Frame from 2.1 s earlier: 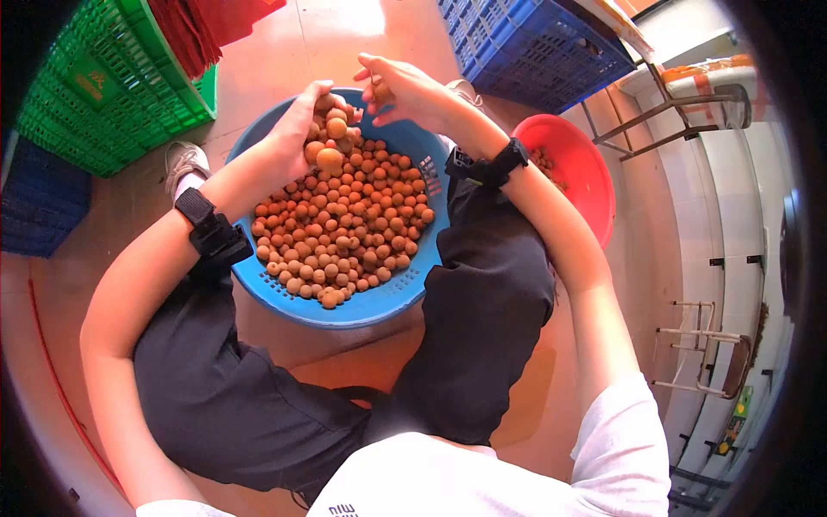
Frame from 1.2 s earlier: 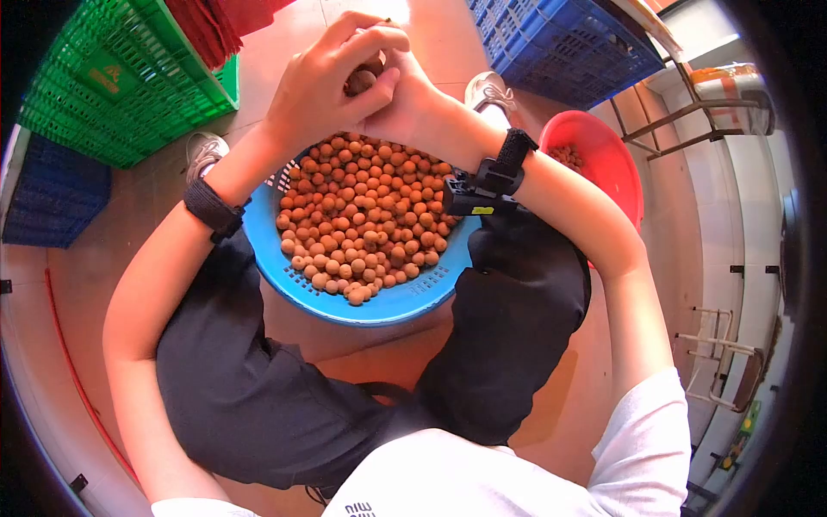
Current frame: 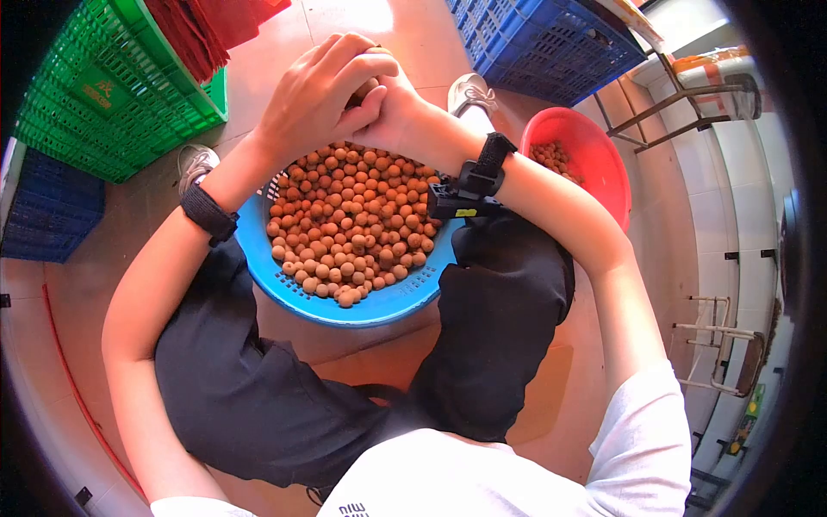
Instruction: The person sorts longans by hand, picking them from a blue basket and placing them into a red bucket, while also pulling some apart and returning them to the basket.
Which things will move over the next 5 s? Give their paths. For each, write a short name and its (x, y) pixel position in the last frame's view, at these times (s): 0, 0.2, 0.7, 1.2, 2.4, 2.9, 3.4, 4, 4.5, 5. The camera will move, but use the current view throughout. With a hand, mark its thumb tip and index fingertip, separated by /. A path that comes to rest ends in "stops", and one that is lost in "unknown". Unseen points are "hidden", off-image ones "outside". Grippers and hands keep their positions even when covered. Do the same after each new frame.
handful of brown longans: (364, 89) (360, 88) (359, 96) (353, 99) (358, 107) (356, 93) (357, 90) (351, 88) (349, 91) (346, 92)
left hand: (376, 91)/(387, 67) (374, 85)/(385, 62) (379, 87)/(388, 68) (376, 91)/(357, 78) (363, 96)/(389, 76) (369, 80)/(387, 61) (369, 83)/(386, 58) (375, 84)/(380, 42) (374, 93)/(370, 48) (373, 76)/(361, 30)
right hand: (347, 72)/(335, 79) (358, 69)/(335, 76) (339, 126)/(339, 108) (360, 50)/(337, 64) (341, 132)/(339, 96) (360, 58)/(331, 71) (359, 62)/(344, 76) (343, 54)/(330, 68) (335, 56)/(351, 68) (337, 51)/(335, 66)

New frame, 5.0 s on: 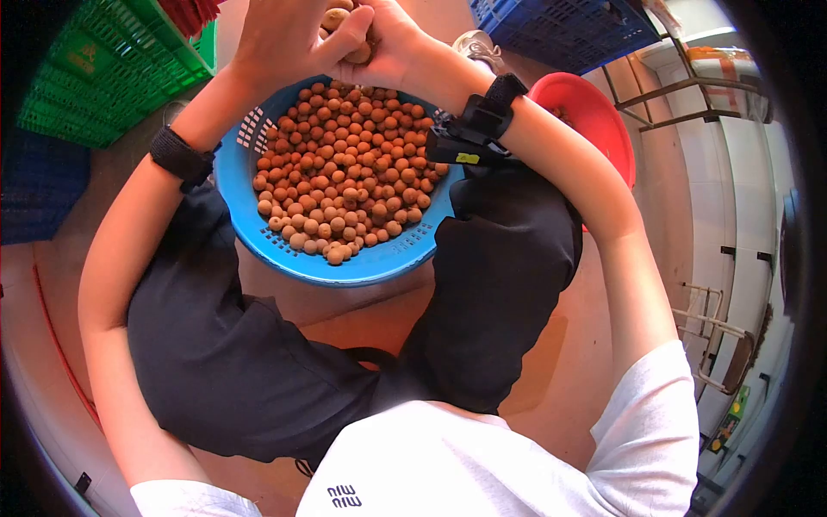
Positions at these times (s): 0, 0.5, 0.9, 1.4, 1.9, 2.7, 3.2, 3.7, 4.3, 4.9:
handful of brown longans: (342, 26) outside (588, 124) hidden hidden hidden hidden hidden hidden hidden
left hand: (375, 3)/outside outside outside/(308, 5) (329, 76)/(323, 84) (320, 103)/(306, 92) (328, 178)/(323, 174) (328, 176)/(329, 175) (329, 190)/(327, 182) (332, 199)/(331, 202) (339, 199)/(333, 200)
right hand: outside/(332, 2) outside (604, 106)/(586, 108) (518, 33)/(520, 35) (329, 127)/(324, 110) (331, 164)/(331, 151) (347, 177)/(344, 164) (351, 188)/(345, 174) (344, 202)/(344, 184) (343, 211)/(346, 189)

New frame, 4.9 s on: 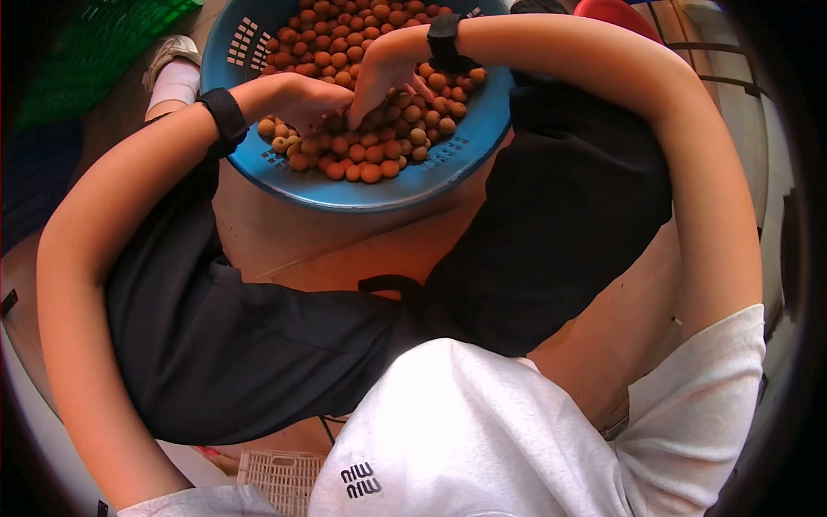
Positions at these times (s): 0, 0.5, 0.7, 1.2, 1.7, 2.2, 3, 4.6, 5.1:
handful of brown longans: hidden hidden hidden (392, 134) (398, 130) (394, 67) (663, 72) hidden hidden
handful of brown longans: hidden hidden hidden (332, 148) (341, 144) (325, 112) (337, 99) hidden hidden
left hand: (354, 110)/(347, 112) (361, 114)/(360, 124) (357, 118)/(360, 121) (378, 119)/(376, 135) (379, 115)/(378, 133) (328, 112)/(348, 97) (373, 78)/(371, 111) unknown
right hand: (359, 123)/(363, 99) (361, 118)/(373, 117) (366, 123)/(377, 128) (363, 127)/(378, 129) (360, 126)/(370, 125) (356, 61)/(369, 63) (641, 46)/(651, 66) outside unknown

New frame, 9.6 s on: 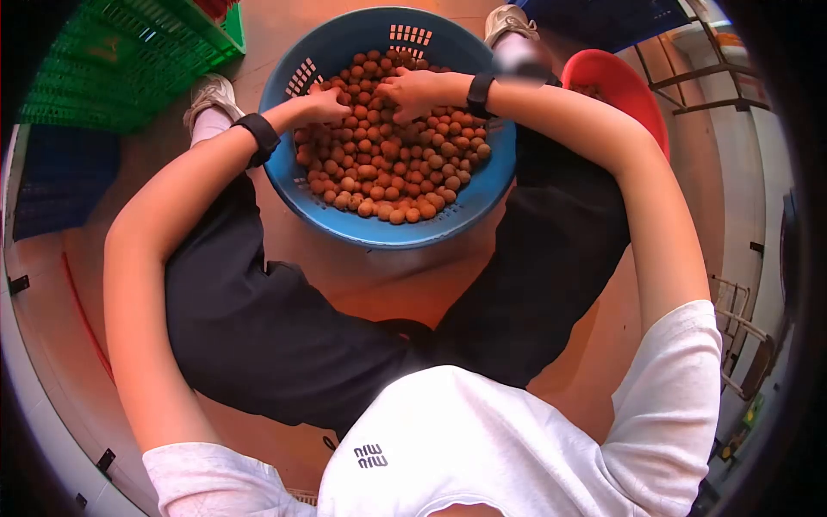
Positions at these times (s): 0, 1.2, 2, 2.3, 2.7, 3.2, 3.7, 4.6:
handful of brown longans: hidden hidden (431, 183) (437, 179) (432, 154) (440, 52) (638, 86) hidden
left hand: (350, 112)/(341, 101) (363, 135)/(345, 140) (363, 188)/(370, 183) (382, 177)/(383, 188) (385, 178)/(387, 189) (397, 171)/(387, 188) (402, 185)/(395, 197) (345, 136)/(353, 119)
right hand: (394, 117)/(385, 92) (374, 178)/(387, 187) (410, 191)/(415, 188) (416, 190)/(423, 190) (406, 154)/(409, 166) (431, 19)/(418, 44) (649, 72)/(633, 66) (413, 109)/(414, 100)

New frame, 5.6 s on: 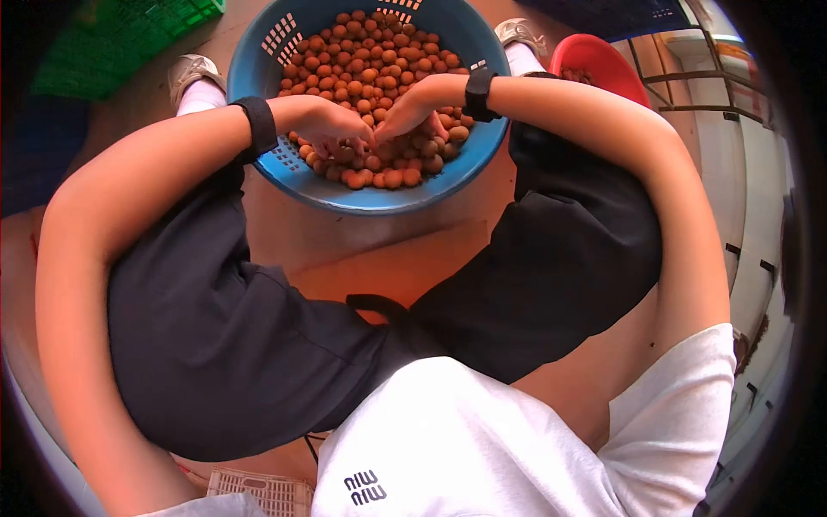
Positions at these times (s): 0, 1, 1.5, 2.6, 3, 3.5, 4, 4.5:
handful of brown longans: (411, 146) (421, 150) (412, 121) outside (617, 81) hidden hidden hidden
handful of brown longans: (344, 150) (363, 164) (361, 126) (348, 105) (372, 107) (405, 15) outside hidden
left hand: (369, 145)/(372, 148) (392, 152)/(370, 169) (386, 107)/(367, 123) (383, 91)/(371, 116) (404, 91)/(395, 124) outside/(439, 20) outside outside
right hand: (378, 138)/(393, 131) (376, 133)/(391, 148) (372, 95)/(368, 115) outside (625, 60)/(610, 64) outside outside outside

